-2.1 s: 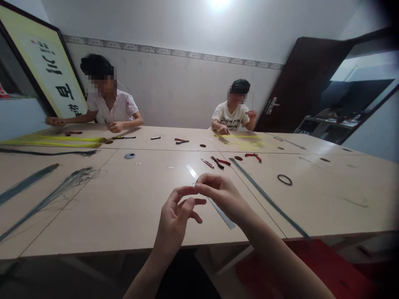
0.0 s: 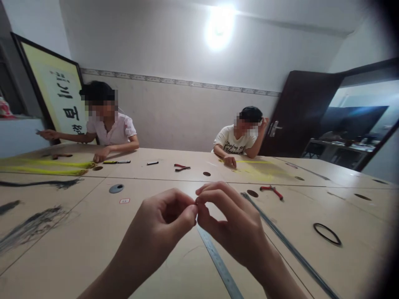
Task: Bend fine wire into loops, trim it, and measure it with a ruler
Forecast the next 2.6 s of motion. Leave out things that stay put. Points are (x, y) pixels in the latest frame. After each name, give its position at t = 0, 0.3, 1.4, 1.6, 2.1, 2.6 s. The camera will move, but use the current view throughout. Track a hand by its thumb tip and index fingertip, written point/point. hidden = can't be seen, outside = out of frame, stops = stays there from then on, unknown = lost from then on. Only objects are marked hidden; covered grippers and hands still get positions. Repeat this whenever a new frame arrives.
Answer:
left hand: (193, 208)/(195, 220) (197, 204)/(193, 220) (194, 205)/(202, 205) (194, 203)/(199, 193) (209, 205)/(209, 224) (203, 205)/(197, 225)
right hand: (198, 201)/(201, 211) (200, 200)/(200, 210) (204, 206)/(200, 213) (206, 201)/(201, 208) (206, 205)/(206, 216) (207, 211)/(203, 221)

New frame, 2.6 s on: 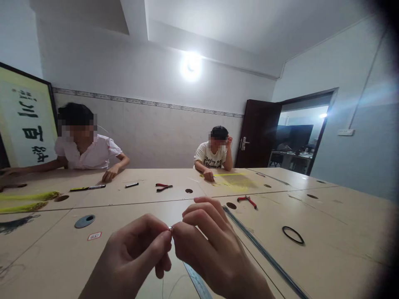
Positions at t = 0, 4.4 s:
left hand: (173, 226)/(168, 249) (150, 237)/(151, 239)
right hand: (176, 232)/(175, 243) outside

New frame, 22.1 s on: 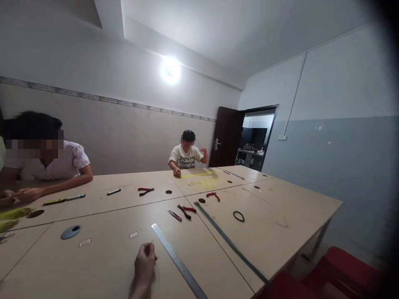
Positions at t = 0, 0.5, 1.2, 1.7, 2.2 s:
steel ruler: (178, 262) (178, 262) (183, 263) (191, 273) (193, 254)
small metal scissors: hidden hidden outside outside (221, 276)

